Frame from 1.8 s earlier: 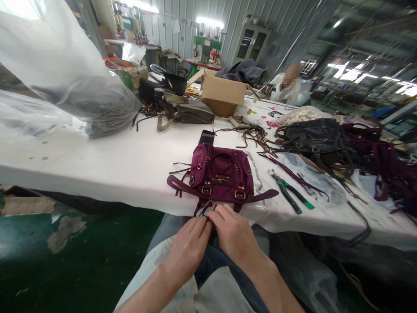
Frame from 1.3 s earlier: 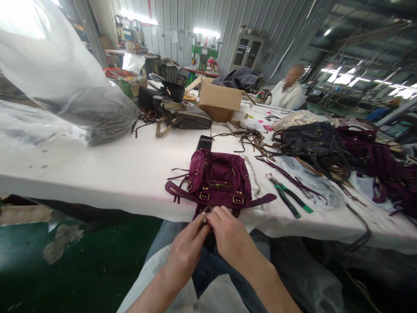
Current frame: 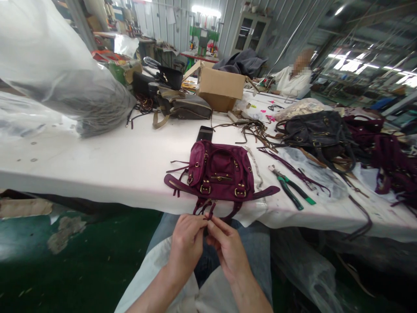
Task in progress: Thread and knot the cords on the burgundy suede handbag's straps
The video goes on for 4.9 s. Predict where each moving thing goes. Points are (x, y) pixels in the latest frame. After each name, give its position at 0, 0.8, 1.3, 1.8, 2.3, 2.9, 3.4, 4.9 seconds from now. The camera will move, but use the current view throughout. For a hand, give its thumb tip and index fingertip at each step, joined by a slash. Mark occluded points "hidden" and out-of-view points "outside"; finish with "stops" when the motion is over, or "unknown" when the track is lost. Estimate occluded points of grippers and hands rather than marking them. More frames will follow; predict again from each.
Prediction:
left hand: (202, 224)/(211, 226) (202, 223)/(202, 218) (205, 221)/(201, 218) (208, 222)/(210, 219) (203, 227)/(211, 220) (205, 216)/(213, 214) (210, 219)/(208, 214) (209, 225)/(214, 223)
right hand: (208, 222)/(205, 215) (206, 220)/(203, 217) (209, 216)/(205, 225) (212, 218)/(206, 224) (209, 220)/(206, 221) (208, 220)/(205, 221) (210, 222)/(210, 219) (214, 224)/(212, 228)

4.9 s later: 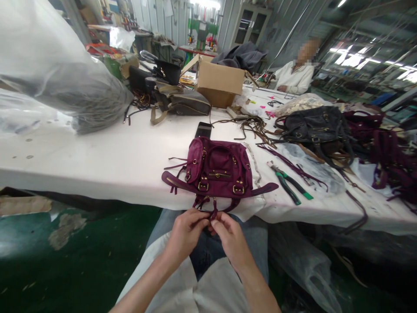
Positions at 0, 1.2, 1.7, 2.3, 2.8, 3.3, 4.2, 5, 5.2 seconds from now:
thin burgundy cord: (214, 214) (215, 215) (215, 216) (213, 214) (214, 212) (211, 220) stops
left hand: (207, 220)/(212, 218) (214, 220)/(217, 228) (214, 222)/(218, 225) (214, 219)/(218, 220) (217, 223)/(217, 224) (213, 230)/(216, 231) (211, 241)/(213, 238) (209, 237)/(211, 243) (210, 236)/(212, 243)
right hand: (212, 219)/(210, 222) (212, 225)/(206, 230) (213, 226)/(208, 231) (218, 226)/(210, 232) (208, 218)/(209, 203) (208, 207)/(209, 201) (209, 209)/(207, 201) (215, 195)/(206, 204) (214, 191)/(208, 201)

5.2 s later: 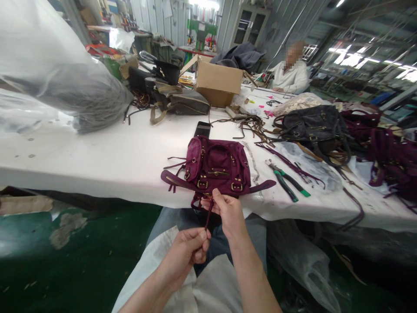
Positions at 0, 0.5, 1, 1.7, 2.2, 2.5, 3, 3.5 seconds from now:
thin burgundy cord: (208, 218) (204, 219) (208, 209) (209, 209) (208, 211) (208, 217) (209, 218) (211, 220)
left hand: (208, 231)/(211, 239) (206, 227)/(208, 235) (202, 197)/(208, 188) (206, 196)/(216, 188) (195, 218)/(200, 216) (205, 213)/(216, 224) (215, 225)/(213, 232) (212, 227)/(214, 235)
right hand: (212, 188)/(207, 198) (207, 200)/(206, 203) (209, 200)/(209, 211) (209, 203)/(206, 216) (216, 200)/(204, 202) (214, 200)/(204, 200) (209, 202)/(203, 206) (213, 202)/(205, 203)

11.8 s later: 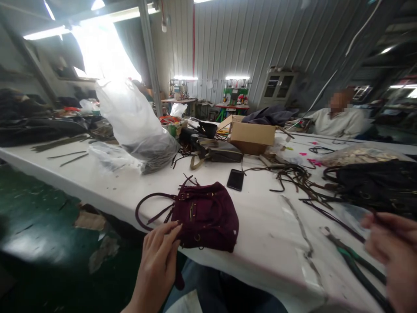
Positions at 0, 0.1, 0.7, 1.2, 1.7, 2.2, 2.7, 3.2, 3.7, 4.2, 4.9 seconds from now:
burgundy suede handbag: (205, 216) (204, 215) (202, 215) (200, 214) (200, 214) (197, 214) (196, 214) (195, 214) (195, 214) (195, 214) (204, 216)
thin burgundy cord: hidden (324, 244) (211, 250) (211, 245) (201, 234) (194, 240) (193, 240) (194, 241) (192, 247) (201, 261) (207, 255)
left hand: (177, 245)/(184, 230) (186, 259)/(189, 245) (199, 246)/(201, 242) (199, 247)/(201, 243) (203, 250)/(203, 245) (202, 251)/(204, 245) (201, 251)/(203, 245) (200, 252)/(203, 246) (197, 252)/(194, 247) (199, 250)/(200, 263) (202, 262)/(203, 269)

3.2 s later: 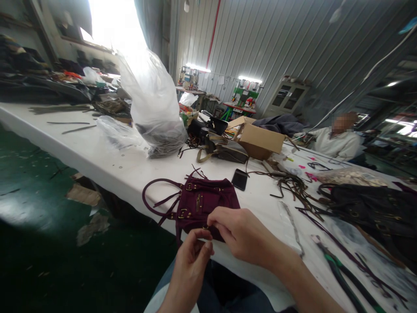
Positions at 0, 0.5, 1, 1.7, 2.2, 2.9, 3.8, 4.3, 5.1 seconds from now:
burgundy suede handbag: (208, 205) (207, 205) (208, 206) (212, 208) (225, 205) stops
thin burgundy cord: (208, 230) (202, 235) (208, 249) (213, 244) (215, 237) (218, 229) (218, 247) (216, 232) (205, 230)
left hand: (211, 241)/(210, 236) (207, 240)/(201, 235) (209, 239)/(207, 251) (207, 250)/(208, 256) (219, 230)/(216, 238) (217, 235)/(216, 245) (218, 243)/(221, 239) (212, 245)/(220, 247) (201, 245)/(213, 232)
right hand: (220, 225)/(210, 230) (213, 228)/(203, 231) (221, 237)/(212, 222) (211, 246)/(210, 244) (219, 235)/(221, 237) (218, 250)/(216, 247) (218, 267)/(209, 261) (218, 236)/(212, 227) (217, 235)/(209, 236)

